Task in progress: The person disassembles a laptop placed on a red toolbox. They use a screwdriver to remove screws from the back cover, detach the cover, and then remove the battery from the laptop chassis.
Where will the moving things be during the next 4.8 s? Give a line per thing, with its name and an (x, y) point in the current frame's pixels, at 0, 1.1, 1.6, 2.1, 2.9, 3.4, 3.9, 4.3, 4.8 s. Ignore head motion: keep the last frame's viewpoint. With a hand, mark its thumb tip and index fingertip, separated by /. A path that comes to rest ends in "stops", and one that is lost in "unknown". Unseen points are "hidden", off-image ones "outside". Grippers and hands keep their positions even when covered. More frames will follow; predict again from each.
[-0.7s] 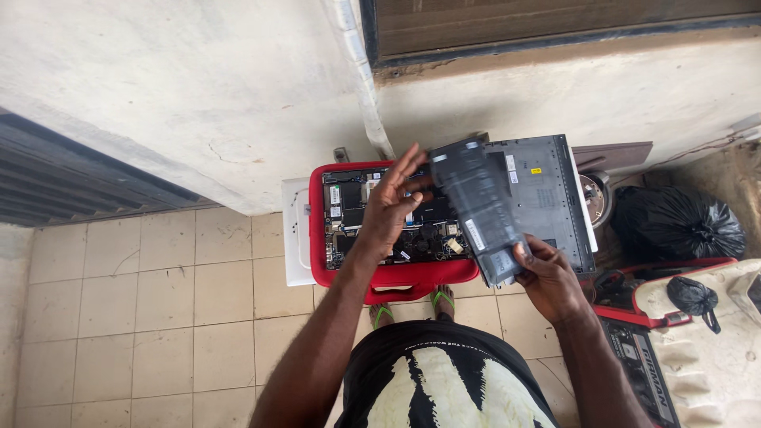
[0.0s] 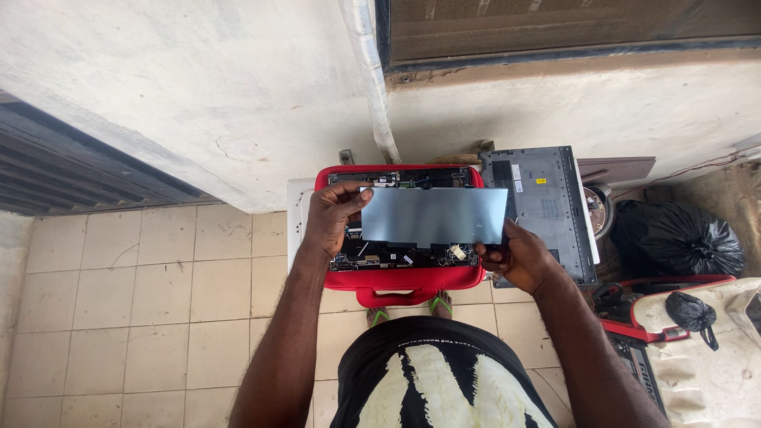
flat black laptop battery: (434, 216) (571, 245) hidden hidden hidden hidden hidden hidden hidden
small screwdriver: hidden hidden hidden hidden (602, 383) (512, 337) (467, 321) (472, 283) (502, 261)
left hand: (368, 195)/(369, 188) (389, 213)/(395, 197) (380, 242)/(383, 236) (361, 241)/(363, 236) (376, 249)/(378, 240) unknown
right hand: (499, 218)/(484, 232) (608, 295)/(599, 277) outside unknown

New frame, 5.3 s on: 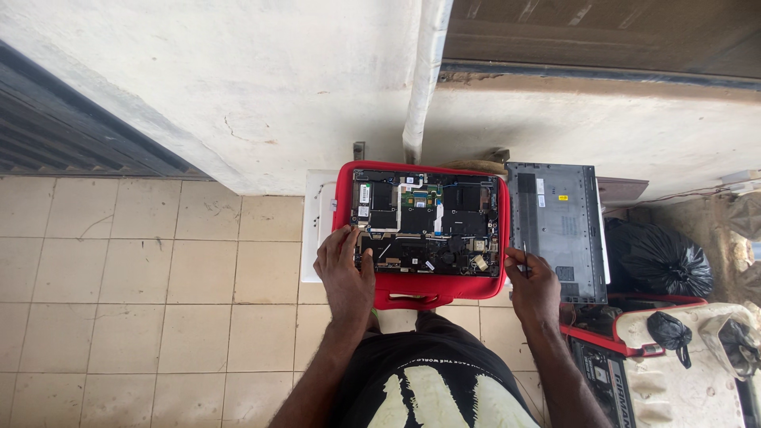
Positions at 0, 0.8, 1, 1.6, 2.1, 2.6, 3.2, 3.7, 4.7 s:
small screwdriver: (518, 264) (521, 254) (526, 254) (521, 246) (518, 249) (521, 252) (532, 245) (518, 238) (511, 262)
left hand: (370, 253)/(355, 230) (443, 253)/(431, 234) (425, 251)/(419, 240) (382, 266)/(374, 254) (462, 262)/(430, 218) (481, 246)/(474, 204) (460, 229)/(461, 224) (434, 247)/(429, 240) (423, 244)/(394, 215)
right hand: (506, 262)/(508, 255) (509, 254)/(511, 241) (511, 251)/(510, 243) (507, 244)/(504, 237) (506, 248)/(505, 240) (513, 248)/(509, 239) (519, 243)/(515, 235) (502, 233)/(496, 223) (493, 255)/(487, 245)

